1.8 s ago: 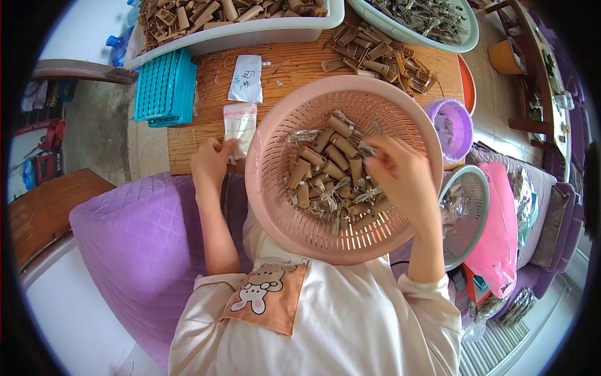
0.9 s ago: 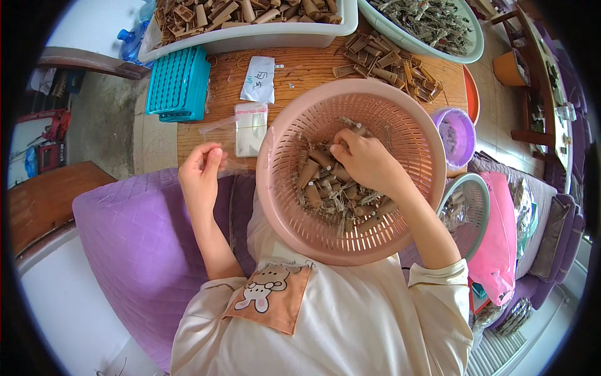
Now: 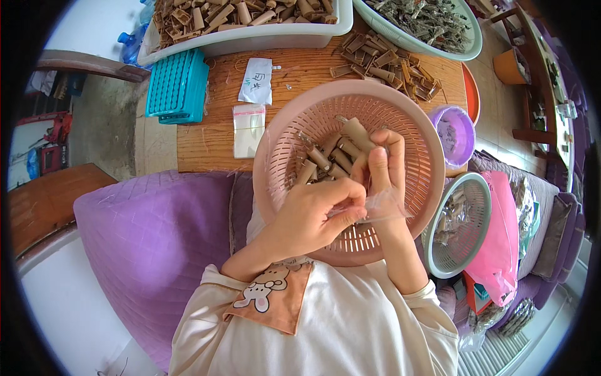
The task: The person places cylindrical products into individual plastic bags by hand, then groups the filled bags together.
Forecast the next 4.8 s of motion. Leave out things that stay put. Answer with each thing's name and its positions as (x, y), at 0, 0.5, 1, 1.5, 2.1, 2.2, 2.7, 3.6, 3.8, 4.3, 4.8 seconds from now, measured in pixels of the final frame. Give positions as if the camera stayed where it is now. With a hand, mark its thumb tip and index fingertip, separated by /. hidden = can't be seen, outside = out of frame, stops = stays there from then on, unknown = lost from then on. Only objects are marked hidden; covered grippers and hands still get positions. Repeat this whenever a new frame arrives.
brown cylindrical product with wrapped cord: (359, 135) (345, 161) (398, 139) (381, 158) (360, 184) (354, 188) (337, 202) (340, 209) (341, 208) (351, 197) (345, 206)
small clear plastic bag: (377, 207) (336, 161) (337, 155) (331, 179) (321, 188) (330, 191) (338, 194) (340, 204) (342, 205) (355, 192) (352, 203)
left hand: (365, 212)/(357, 201) (323, 169)/(315, 164) (328, 175)/(316, 152) (338, 195)/(330, 160) (347, 209)/(333, 158) (351, 214)/(342, 162) (342, 208)/(328, 147) (333, 180)/(340, 168) (331, 171)/(338, 165) (297, 161)/(296, 159) (335, 170)/(334, 171)
right hand: (375, 148)/(369, 143) (359, 169)/(348, 155) (409, 155)/(406, 134) (398, 169)/(406, 150) (378, 183)/(377, 166) (373, 188)/(370, 169) (341, 213)/(348, 171) (344, 197)/(342, 174) (347, 195)/(346, 173) (387, 179)/(375, 155) (392, 200)/(361, 170)

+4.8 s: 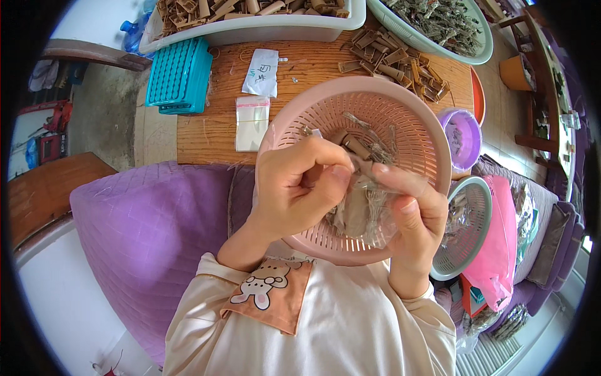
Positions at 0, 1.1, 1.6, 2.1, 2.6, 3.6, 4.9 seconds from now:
brown cylindrical product with wrapped cord: (356, 147) (356, 147) (353, 147) (413, 137) (366, 149) (349, 146) (378, 133)
small clear plastic bag: hidden hidden (247, 163) (284, 197) (347, 181) (343, 174) (232, 91)
left hand: (345, 169)/(343, 170) (236, 125)/(224, 146) (238, 153)/(232, 149) (273, 187)/(282, 163) (331, 182)/(335, 152) (329, 161)/(327, 153) (225, 106)/(218, 95)
right hand: (404, 205)/(372, 171) (451, 185)/(453, 188) (366, 155)/(372, 146) (421, 151)/(393, 139) (383, 175)/(354, 161) (361, 160)/(354, 133) (383, 152)/(389, 125)

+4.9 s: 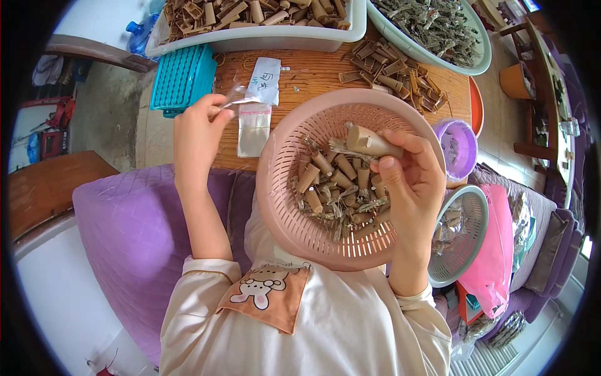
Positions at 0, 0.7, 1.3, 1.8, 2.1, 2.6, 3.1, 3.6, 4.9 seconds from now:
brown cylindrical product with wrapped cord: (373, 144) (362, 153) (347, 180) (351, 166) (355, 195) (335, 209) (339, 215) (356, 211) (446, 209)
small clear plastic bag: (235, 98) (316, 155) (340, 175) (357, 164) (359, 182) (330, 198) (339, 211) (356, 206) (445, 212)
left hand: (229, 112)/(221, 101) (317, 170)/(311, 134) (351, 182)/(346, 142) (349, 171)/(342, 131) (342, 172)/(350, 152) (266, 106)/(271, 101) (335, 179)/(342, 169) (249, 145)/(255, 136) (254, 117)/(257, 124)
right hand: (378, 161)/(385, 135) (374, 165)/(385, 145) (354, 187)/(368, 161) (368, 165)/(359, 147) (363, 171)/(357, 153) (357, 192)/(346, 178) (349, 196)/(344, 176) (375, 200)/(364, 188) (459, 209)/(454, 225)

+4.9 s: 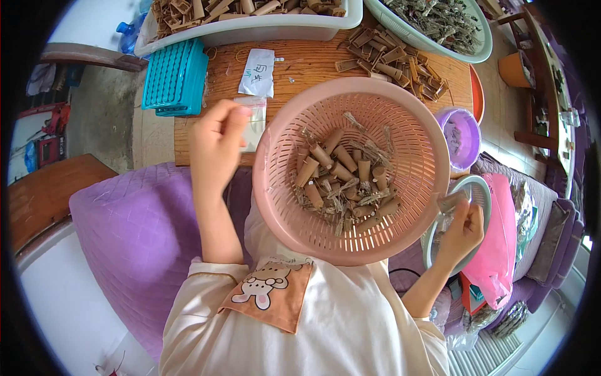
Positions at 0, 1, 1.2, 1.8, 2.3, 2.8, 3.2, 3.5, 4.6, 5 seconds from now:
brown cylindrical product with wrapped cord: (379, 177) (392, 167) (431, 166) (366, 162) (360, 162) (377, 174) (349, 191) (376, 195) (411, 159) (368, 175)
small clear plastic bag: hidden (241, 146) (223, 146) (345, 208) (351, 217) (347, 204) (307, 211) (336, 194) (336, 171) (324, 180)
banded stack of clear plastic bags: (252, 123) (249, 129) (240, 131) stops
left hand: (248, 112)/(252, 120) (231, 148)/(226, 142) (219, 142)/(218, 141) (342, 208)/(345, 182) (347, 210)/(348, 184) (326, 207)/(320, 197) (291, 212)/(279, 194) (315, 201)/(306, 191) (326, 179)/(317, 148) (331, 187)/(323, 154)
right hand: (463, 202)/(457, 219) (396, 176)/(400, 162) (440, 169)/(428, 148) (382, 165)/(361, 144) (379, 166)/(351, 148) (388, 190)/(383, 151) (363, 212)/(369, 169) (369, 218)/(406, 178) (426, 178)/(432, 154) (392, 181)/(395, 161)

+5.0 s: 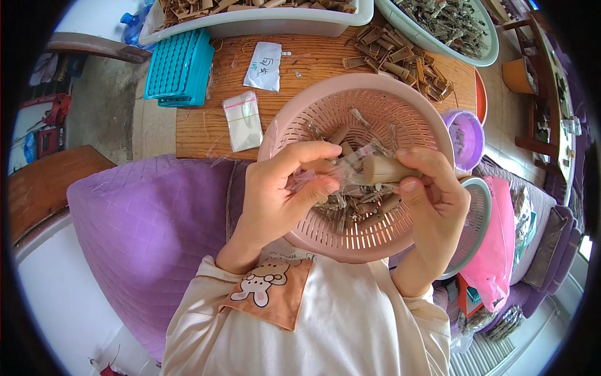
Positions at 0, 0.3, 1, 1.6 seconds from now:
brown cylindrical product with wrapped cord: (387, 170) (376, 173) (340, 177) (342, 163)
small clear plastic bag: (333, 175) (330, 179) (337, 175) (346, 161)
left hand: (340, 183)/(333, 149) (349, 196)/(345, 155) (353, 184)/(346, 138) (346, 170)/(338, 129)
right hand: (401, 179)/(405, 159) (385, 180)/(388, 162) (349, 190)/(364, 172) (355, 185)/(363, 143)

